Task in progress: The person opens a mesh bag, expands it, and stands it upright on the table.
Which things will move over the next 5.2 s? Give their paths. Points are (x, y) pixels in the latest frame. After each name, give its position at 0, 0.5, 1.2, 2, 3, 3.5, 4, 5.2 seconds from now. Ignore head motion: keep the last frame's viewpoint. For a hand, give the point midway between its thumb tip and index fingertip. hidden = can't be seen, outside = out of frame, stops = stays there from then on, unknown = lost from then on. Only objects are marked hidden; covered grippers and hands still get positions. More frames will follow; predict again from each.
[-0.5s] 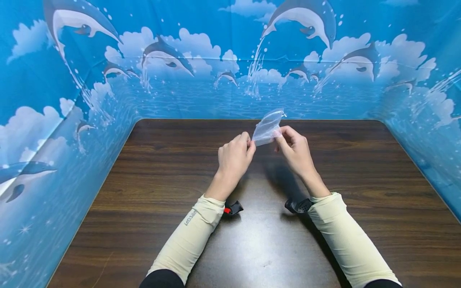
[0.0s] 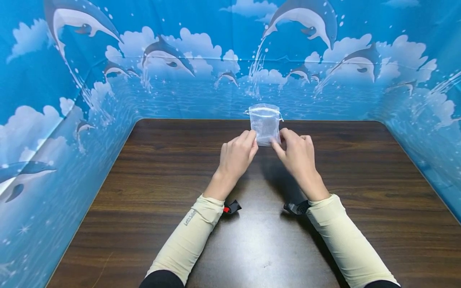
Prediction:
small white mesh drawstring bag: (264, 126) (265, 132) (250, 144) (257, 148) (259, 156) (259, 152) (259, 155) (258, 156)
left hand: (246, 139) (247, 141) (234, 134) (249, 145) (249, 157) (250, 152) (248, 157) (245, 158)
right hand: (272, 139) (276, 143) (263, 157) (262, 149) (260, 155) (260, 152) (262, 159) (263, 160)

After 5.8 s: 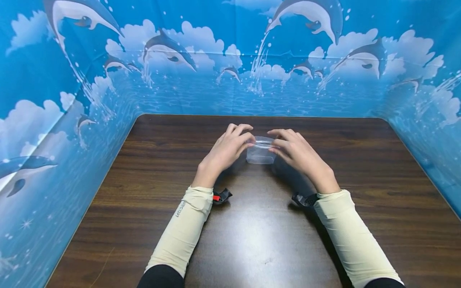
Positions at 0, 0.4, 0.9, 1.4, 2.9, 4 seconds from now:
left hand: (249, 145) (252, 141) (248, 134) (250, 138) (247, 146) (249, 142)

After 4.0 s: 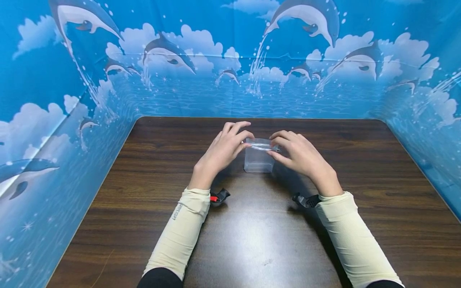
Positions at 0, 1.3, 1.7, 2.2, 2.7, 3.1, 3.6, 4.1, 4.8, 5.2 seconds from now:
small white mesh drawstring bag: (259, 156) (258, 137) (257, 134) (275, 114) (266, 112) (262, 116) (261, 122) (252, 129) (250, 137) (254, 148)
left hand: (247, 143) (241, 130) (238, 123) (251, 135) (242, 134) (240, 136) (236, 140) (227, 115) (237, 130) (250, 140)
right hand: (264, 152) (266, 152) (264, 146) (270, 137) (276, 136) (275, 133) (272, 139) (268, 140) (269, 151) (272, 150)

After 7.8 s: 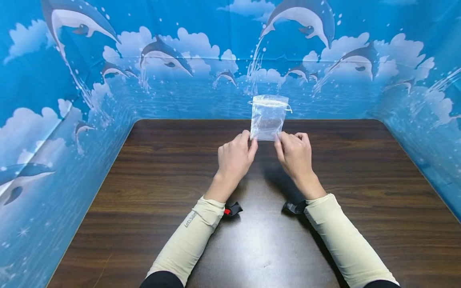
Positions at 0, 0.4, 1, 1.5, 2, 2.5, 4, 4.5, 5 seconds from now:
small white mesh drawstring bag: (268, 118) (265, 118) (256, 127) (251, 136) (251, 148) (250, 148) (256, 145) (261, 137) (261, 137)
left hand: (247, 140) (241, 139) (239, 123) (232, 127) (241, 140) (241, 139) (239, 149) (240, 139) (244, 137)
right hand: (274, 141) (274, 141) (274, 141) (262, 147) (274, 151) (274, 153) (262, 152) (267, 147) (271, 146)

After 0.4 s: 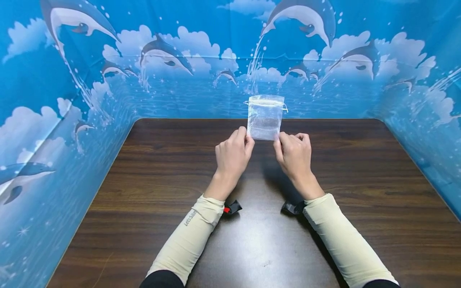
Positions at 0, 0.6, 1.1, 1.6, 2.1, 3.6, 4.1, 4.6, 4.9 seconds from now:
small white mesh drawstring bag: (265, 118) (257, 126) (251, 136) (251, 147) (250, 147) (257, 144) (261, 136) stops
left hand: (241, 138) (239, 122) (233, 126) (242, 139) (241, 138) (239, 148) (240, 138) (245, 136) (243, 129)
right hand: (275, 141) (274, 140) (263, 147) (274, 150) (274, 152) (262, 152) (268, 146) stops

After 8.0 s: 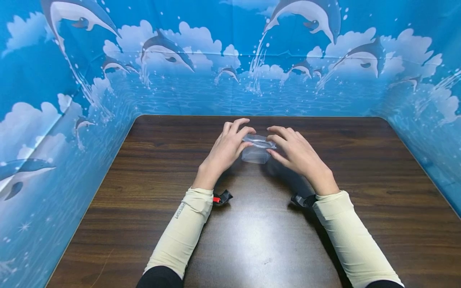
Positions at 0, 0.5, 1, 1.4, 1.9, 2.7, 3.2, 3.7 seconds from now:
small white mesh drawstring bag: (256, 150) (259, 152) (260, 159) (260, 153) (260, 155) (267, 162) (269, 172) (265, 174)
left hand: (249, 140) (247, 148) (249, 152) (252, 146) (252, 141) (252, 154) (254, 169) (250, 160)
right hand: (262, 147) (263, 153) (264, 164) (266, 157) (265, 153) (264, 156) (266, 166) (270, 166)

